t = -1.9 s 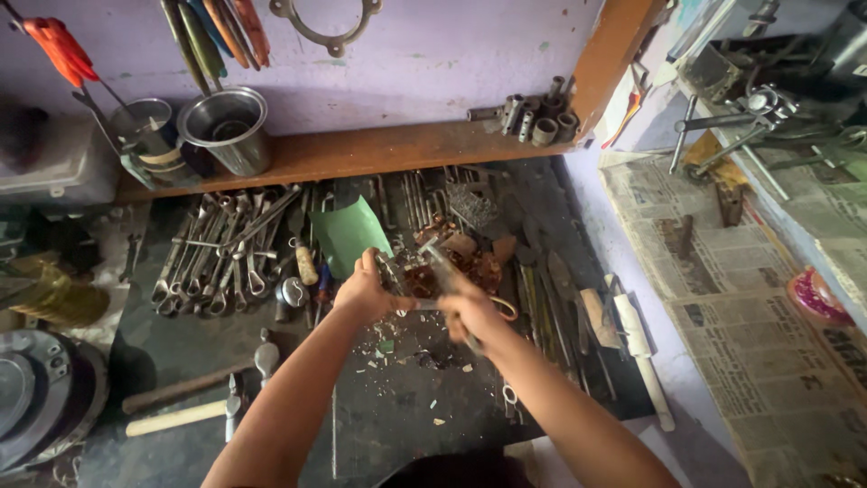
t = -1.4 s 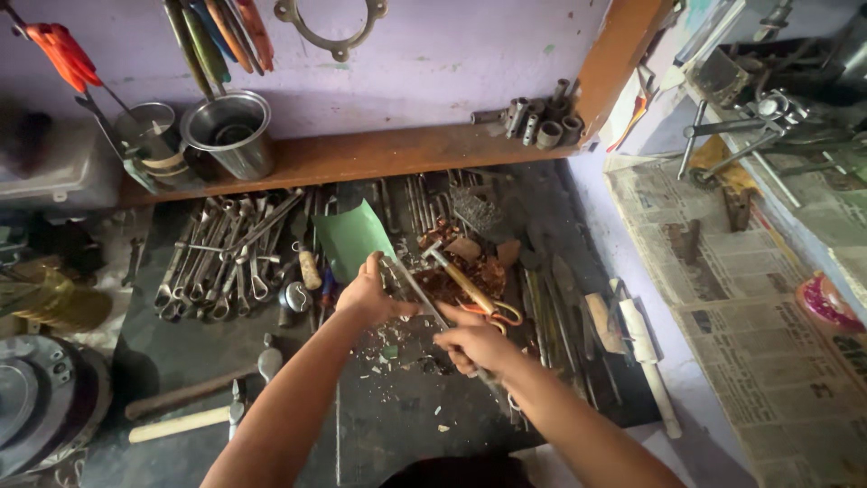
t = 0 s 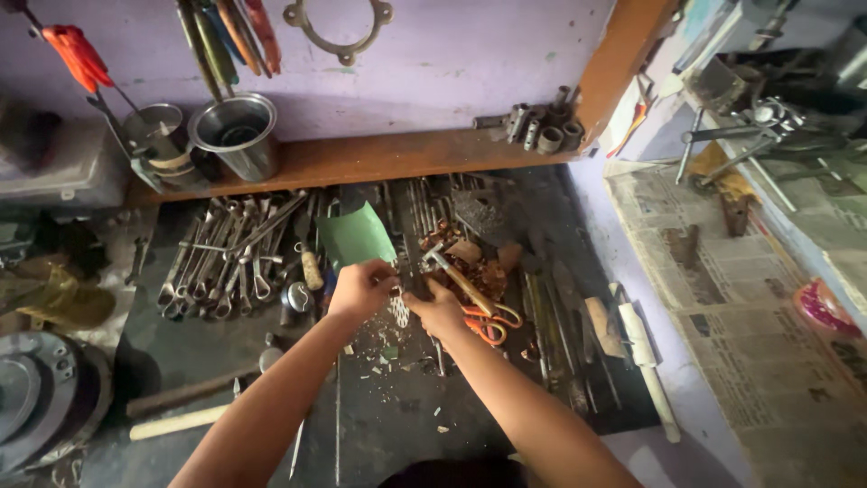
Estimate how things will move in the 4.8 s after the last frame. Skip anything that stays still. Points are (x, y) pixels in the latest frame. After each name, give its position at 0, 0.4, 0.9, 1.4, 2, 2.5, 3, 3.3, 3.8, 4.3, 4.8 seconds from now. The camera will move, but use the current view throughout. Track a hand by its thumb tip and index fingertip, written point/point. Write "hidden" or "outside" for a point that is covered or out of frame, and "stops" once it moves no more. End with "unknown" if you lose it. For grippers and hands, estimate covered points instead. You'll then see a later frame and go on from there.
long steel hand file: (424, 305) (425, 306) (415, 313) (435, 295) (423, 298) (413, 289) (419, 281) (413, 286) stops
left hand: (397, 280)/(393, 273) (398, 286)/(390, 267) (384, 284)/(383, 280) (391, 255)/(392, 247) (394, 315)/(383, 252) (396, 294)/(377, 278) (392, 299)/(374, 283) (394, 295)/(376, 285) (391, 297)/(377, 283) (392, 294)/(376, 284) (394, 291)/(379, 283)
right hand: (403, 295)/(407, 285) (402, 296)/(405, 286) (392, 307)/(403, 285) (416, 289)/(418, 279) (407, 301)/(415, 285) (407, 290)/(410, 266) (418, 288)/(420, 264) (412, 290)/(414, 267) stops

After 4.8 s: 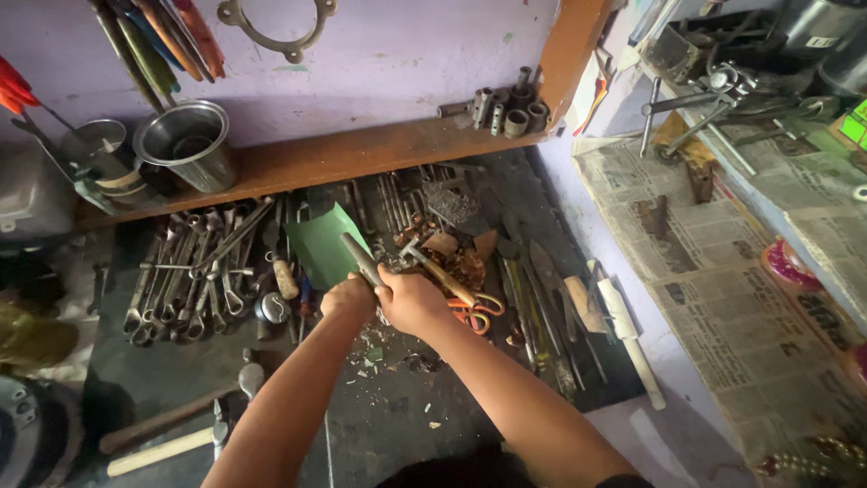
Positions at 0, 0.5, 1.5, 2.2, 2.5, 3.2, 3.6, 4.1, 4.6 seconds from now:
long steel hand file: (382, 287) (382, 286) (380, 283) (383, 286) (381, 282) (379, 287) (393, 301) (385, 303) (377, 283)
right hand: (379, 288)/(380, 265) (380, 288)/(382, 265) (377, 278)/(379, 258) (380, 285)/(382, 262) (377, 279)/(378, 259) (377, 287)/(377, 264) (396, 313)/(395, 283) (384, 307)/(381, 279) (372, 284)/(372, 262)

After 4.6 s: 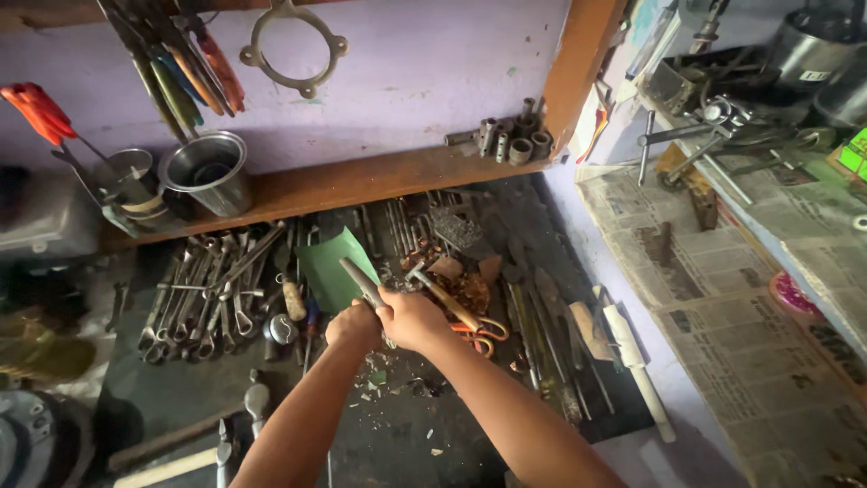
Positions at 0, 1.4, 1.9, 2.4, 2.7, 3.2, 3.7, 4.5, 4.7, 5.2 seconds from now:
long steel hand file: (383, 308) (393, 339) (397, 337) (435, 354) (434, 350) (388, 326) (389, 331) (406, 375) (402, 367) (406, 349)
perforated round metal plate: (385, 325) (374, 319) (377, 319) (383, 320) (379, 333) (372, 333) (377, 327) (368, 331) stops
left hand: (373, 329)/(358, 315) (363, 323)/(352, 311) (370, 326)/(357, 313) (367, 316)/(361, 310) (366, 332)/(364, 324) (376, 306)/(369, 294) (366, 303)/(366, 297) (367, 311)/(362, 300) stops
right hand: (379, 308)/(379, 288) (387, 369)/(381, 327) (386, 359)/(377, 325) (422, 367)/(425, 332) (427, 365)/(429, 329) (389, 343)/(383, 322) (401, 362)/(389, 327) (418, 385)/(419, 351) (409, 394)/(412, 364) (419, 366)/(401, 338)

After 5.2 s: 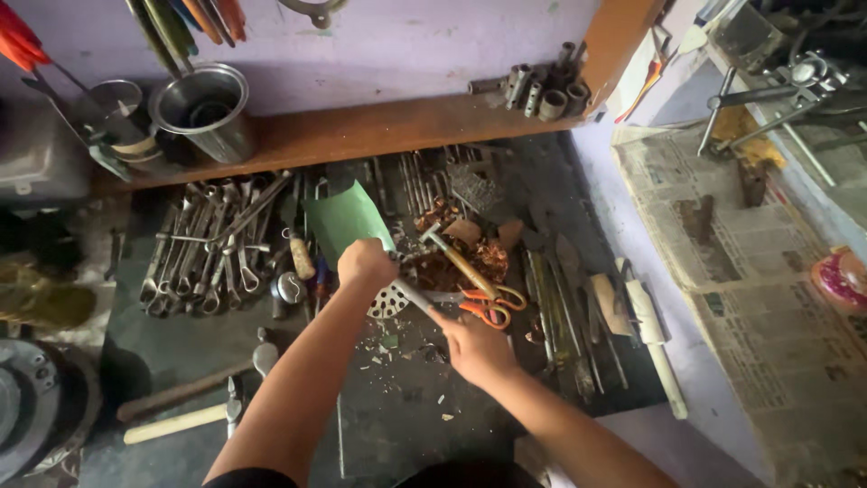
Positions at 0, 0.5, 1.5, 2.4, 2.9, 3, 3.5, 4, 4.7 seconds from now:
long steel hand file: (433, 313) (398, 282) (394, 283) (416, 293) (397, 283) (401, 283) (395, 276) (401, 285) (394, 283)
right hand: (446, 331)/(429, 301) (416, 303)/(398, 286) (402, 299)/(385, 278) (428, 317)/(413, 292) (405, 296)/(390, 277) (413, 303)/(397, 282) (404, 292)/(390, 278) (419, 308)/(403, 287) (407, 300)/(395, 282)

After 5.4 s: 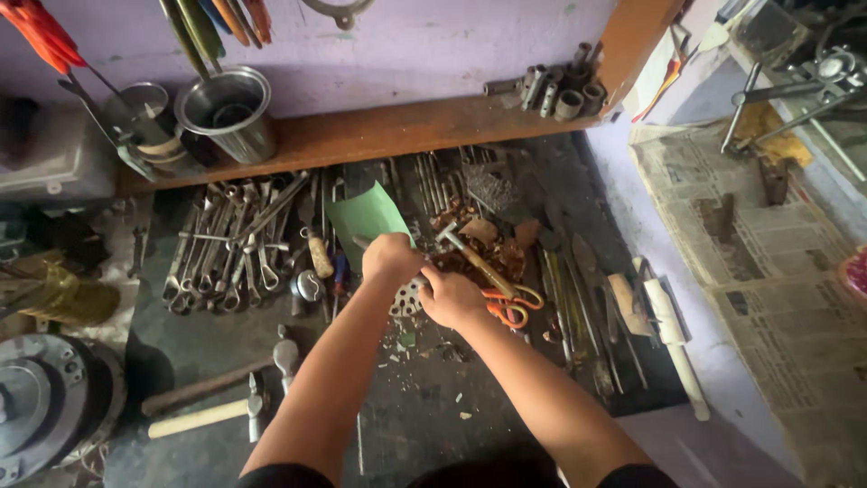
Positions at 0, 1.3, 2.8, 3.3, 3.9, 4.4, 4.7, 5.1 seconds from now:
long steel hand file: (420, 274) (436, 289) (433, 303) (428, 294) (429, 285) stops
right hand: (423, 288)/(423, 266) (438, 305)/(434, 281) (434, 324)/(426, 288) (435, 315)/(423, 283) (429, 301)/(420, 278) (439, 307)/(425, 280) (437, 283)/(437, 267) (442, 289)/(443, 278)

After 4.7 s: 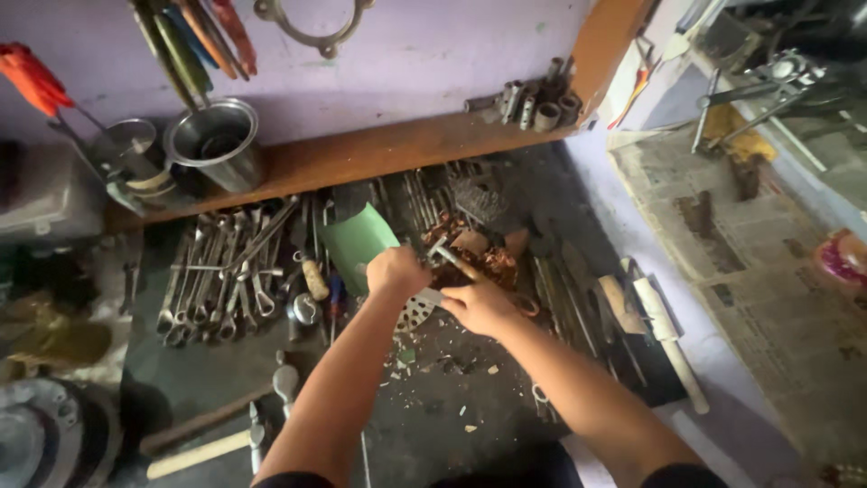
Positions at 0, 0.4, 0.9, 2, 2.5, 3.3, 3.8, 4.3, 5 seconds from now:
long steel hand file: (436, 298) (435, 299) (441, 305) (435, 306) (436, 310) (438, 297) (425, 292) stops
right hand: (438, 300)/(437, 284) (443, 306)/(443, 294) (446, 310)/(463, 331) (441, 316)/(460, 326) (438, 320)/(452, 323) (462, 309)/(438, 296) (442, 306)/(425, 295) (444, 302)/(427, 289) (443, 301)/(426, 286)

